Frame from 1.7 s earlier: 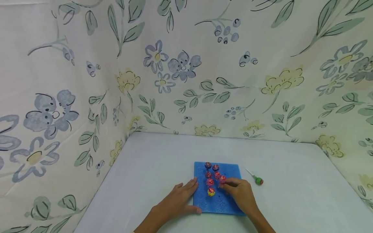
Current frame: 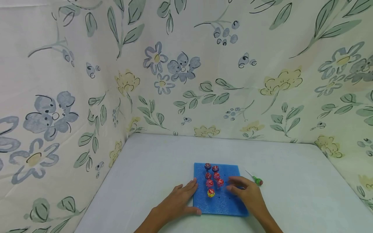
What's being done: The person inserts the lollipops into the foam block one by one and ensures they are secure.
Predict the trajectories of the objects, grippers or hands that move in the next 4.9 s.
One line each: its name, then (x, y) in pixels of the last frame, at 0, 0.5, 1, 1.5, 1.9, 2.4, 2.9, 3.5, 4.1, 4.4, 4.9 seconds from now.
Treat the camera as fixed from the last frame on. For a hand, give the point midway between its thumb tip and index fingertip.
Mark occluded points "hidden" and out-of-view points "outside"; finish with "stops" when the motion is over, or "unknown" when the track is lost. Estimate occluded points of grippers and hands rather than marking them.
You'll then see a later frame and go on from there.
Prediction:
green wrapped lollipop: (258, 181) (258, 180) (259, 180) (259, 179) (259, 179) (259, 179) (261, 178) (261, 177) (249, 179) (244, 183) (234, 186)
right hand: (228, 184) (241, 180) (251, 178) (258, 178) (261, 178) (260, 181) (261, 179) (258, 175) (247, 179) (241, 182) (231, 189)

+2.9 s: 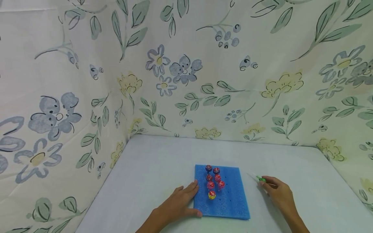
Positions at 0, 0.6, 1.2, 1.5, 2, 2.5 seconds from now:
green wrapped lollipop: (262, 181) (262, 180) (250, 181) (245, 185) (235, 188) (227, 192)
right hand: (263, 181) (259, 177) (248, 181) (242, 184) (232, 191) (224, 196)

